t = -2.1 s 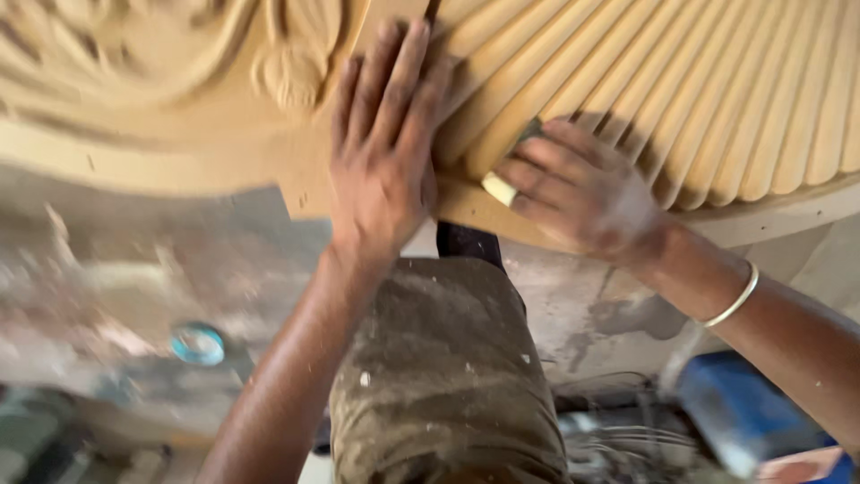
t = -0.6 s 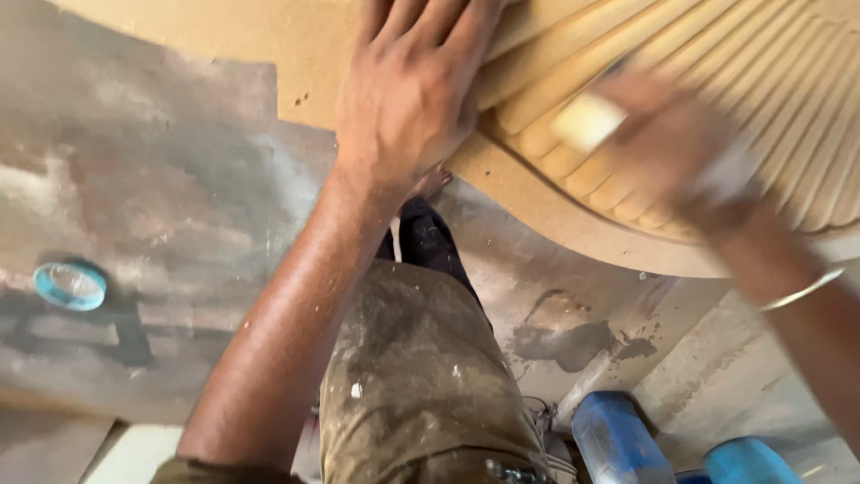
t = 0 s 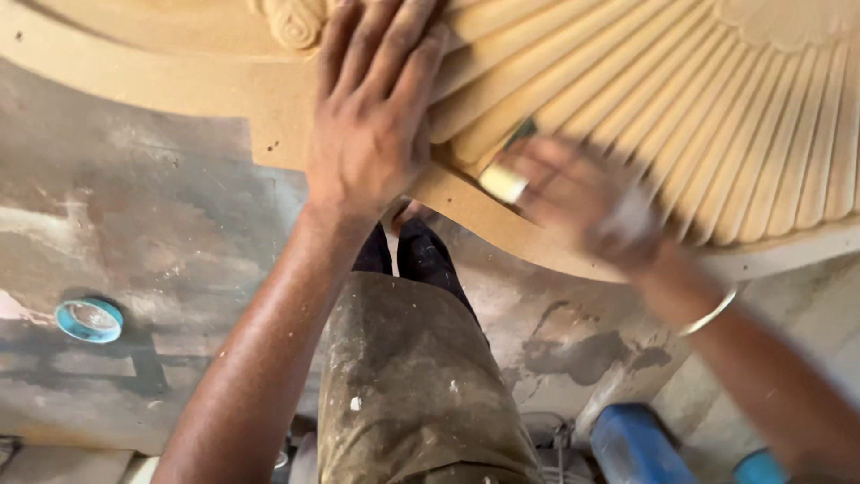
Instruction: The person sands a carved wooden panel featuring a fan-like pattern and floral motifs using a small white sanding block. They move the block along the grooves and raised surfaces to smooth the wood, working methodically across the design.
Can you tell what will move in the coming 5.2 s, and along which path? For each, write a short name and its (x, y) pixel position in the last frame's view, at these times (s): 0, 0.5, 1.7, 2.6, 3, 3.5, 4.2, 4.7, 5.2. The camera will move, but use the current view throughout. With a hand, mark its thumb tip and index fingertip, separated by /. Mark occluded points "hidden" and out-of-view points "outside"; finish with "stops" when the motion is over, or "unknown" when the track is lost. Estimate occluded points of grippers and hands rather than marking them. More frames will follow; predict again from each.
small dark gray sandpaper piece: (521, 134) (662, 39) hidden (643, 125) hidden hidden hidden hidden hidden
left hand: (412, 81)/(433, 19) (413, 77)/(442, 10) (444, 60)/outside (648, 133)/(623, 128) (762, 64)/(764, 21) (712, 51)/(731, 21) (708, 53)/(718, 30) (704, 42)/(717, 16) outside
right hand: (574, 117)/(574, 124) (655, 61)/(637, 77) (569, 151)/(565, 132) (775, 165)/(815, 145) (795, 155)/(829, 124) (772, 163)/(807, 136) (817, 153)/(851, 129) (811, 151)/(855, 122) (806, 153)/(841, 128)

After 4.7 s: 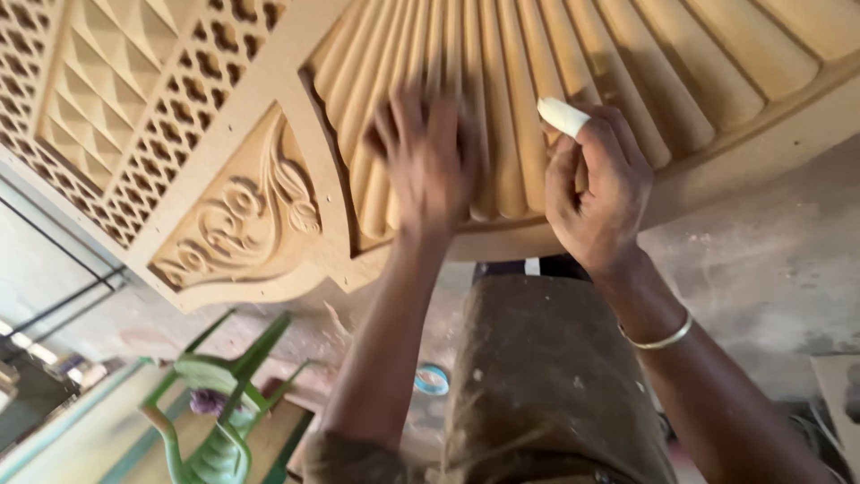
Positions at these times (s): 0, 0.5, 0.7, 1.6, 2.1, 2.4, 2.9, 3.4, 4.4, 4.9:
small dark gray sandpaper piece: hidden hidden (460, 204) (487, 144) (483, 180) (461, 185) (462, 176) (476, 179) (459, 178) (493, 184)
left hand: (460, 108)/(453, 89) (458, 59)/(446, 31) (471, 204)/(464, 184) (485, 176)/(526, 172) (482, 205)/(505, 203) (453, 218)/(484, 218) (434, 218)/(476, 221) (469, 219)/(497, 224) (470, 249)/(481, 227) (501, 234)/(533, 213)
right hand: (565, 126)/(553, 98) (573, 123)/(562, 98) (593, 115)/(585, 90) (629, 109)/(620, 119) (628, 97)/(615, 132) unknown

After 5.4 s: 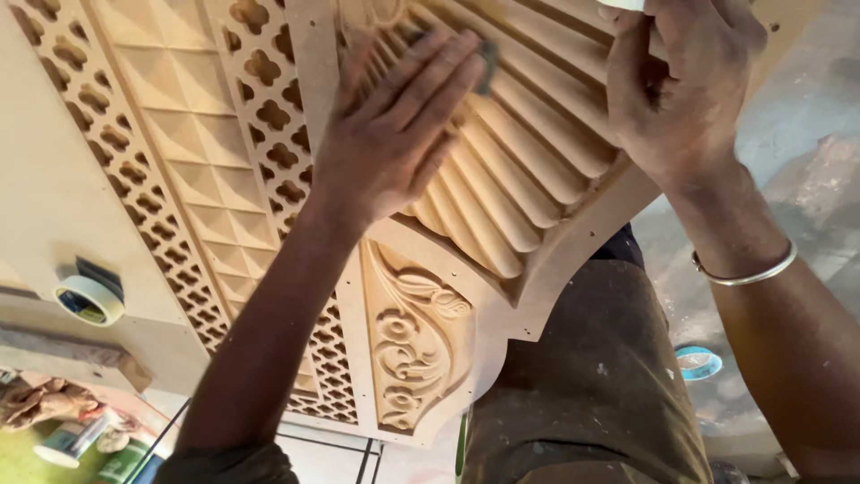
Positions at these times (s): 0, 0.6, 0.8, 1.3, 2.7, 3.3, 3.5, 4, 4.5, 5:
small dark gray sandpaper piece: (470, 60) hidden hidden hidden (459, 71) (465, 63) (418, 4) (424, 31) (430, 56) (455, 101)
left hand: (517, 240)/(542, 190) (505, 192)/(550, 149) (439, 141)/(467, 80) (477, 166)/(476, 157) (421, 97)/(362, 26) (416, 94)/(364, 23) (416, 93)/(359, 22) (413, 96)/(359, 24) (405, 91)/(355, 18) (392, 76)/(338, 16)
right hand: (634, 9)/(611, 14) (628, 47)/(631, 47) (618, 103)/(620, 84) (530, 121)/(529, 102) (423, 17)/(416, 1) (434, 24)/(438, 11) (419, 24)/(417, 10) (400, 6)/outside (449, 62)/(434, 53) (560, 135)/(515, 150)

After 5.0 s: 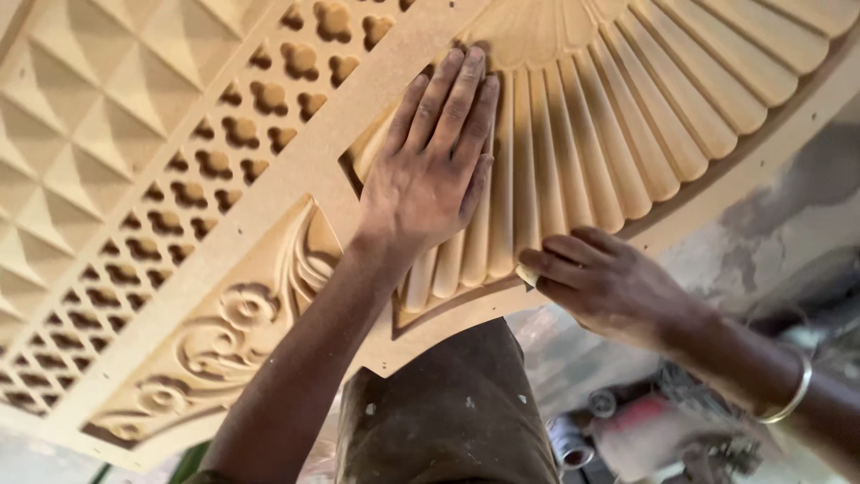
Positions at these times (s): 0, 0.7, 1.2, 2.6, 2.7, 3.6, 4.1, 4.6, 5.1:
small dark gray sandpaper piece: (516, 189) (501, 235) (495, 106) (486, 164) (487, 170) (493, 218) (496, 241) (461, 179) (459, 225)
left hand: (485, 141)/(485, 70) (432, 222)/(418, 174) (430, 225)/(412, 186) (424, 224)/(407, 190) (423, 225)/(406, 192) (417, 228)/(403, 195) (415, 228)/(401, 195) (404, 241)/(389, 209) (465, 240)/(455, 243)
right hand: (557, 249)/(526, 245) (517, 172)/(480, 177) (528, 209)/(487, 216) (502, 167)/(506, 176) (504, 159)/(506, 166) (489, 216)/(482, 221) (506, 203)/(502, 190) (475, 207)/(466, 210) (557, 189)/(551, 163)

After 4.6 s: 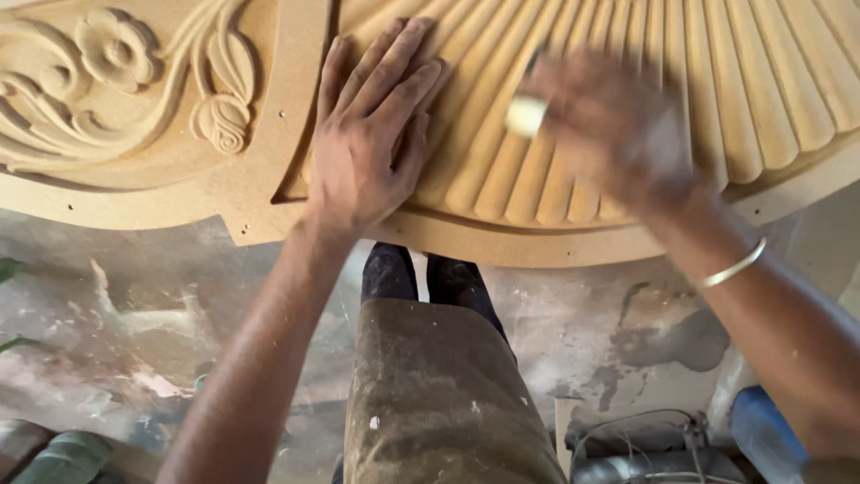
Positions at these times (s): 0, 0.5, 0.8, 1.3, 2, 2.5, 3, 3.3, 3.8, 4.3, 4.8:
small dark gray sandpaper piece: (536, 60) (477, 132) (481, 122) (510, 62) (529, 11) outside (570, 32) (581, 81) (556, 79) (577, 100) (598, 124)
left hand: (422, 103)/(435, 52) (473, 152)/(461, 148) (494, 126)/(478, 117) (512, 55)/(495, 43) (536, 9)/(523, 0) (519, 15)/outside (506, 105)/(511, 83) (523, 83)/(527, 65) (497, 101)/(546, 119) (541, 116)/(596, 129) (567, 150)/(597, 174)
right hand: (526, 102)/(514, 102) (593, 147)/(611, 112) (588, 138)/(596, 106) (593, 125)/(596, 95) (599, 121)/(600, 90) (600, 121)/(602, 92) (634, 112)/(647, 85) (667, 132)/(680, 120) (711, 116)/(719, 114) (719, 114)/(724, 110) (717, 108)/(697, 119)

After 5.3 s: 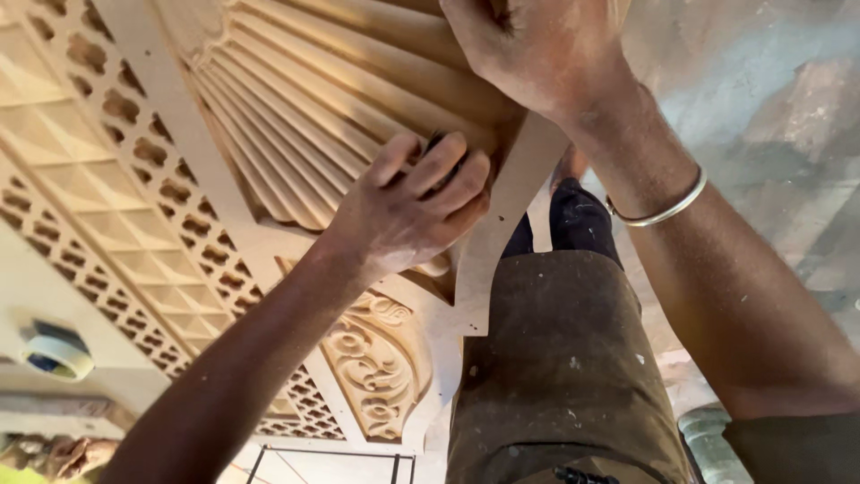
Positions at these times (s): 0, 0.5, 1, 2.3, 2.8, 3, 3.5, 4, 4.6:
small dark gray sandpaper piece: (441, 149) (412, 183) (435, 129) (317, 18) (456, 80) (409, 32) (401, 36) (462, 39) outside
left hand: (437, 237)/(465, 201) (444, 221)/(477, 202) (476, 187)/(483, 181) (426, 143)/(382, 45) (467, 157)/(439, 67) (469, 140)/(440, 59) (475, 133)/(421, 32) (502, 137)/(427, 18) (359, 83)/(314, 12)
right hand: outside/(482, 37) outside/(469, 17) outside outside outside outside outside outside/(497, 1) (395, 110)/(385, 18)

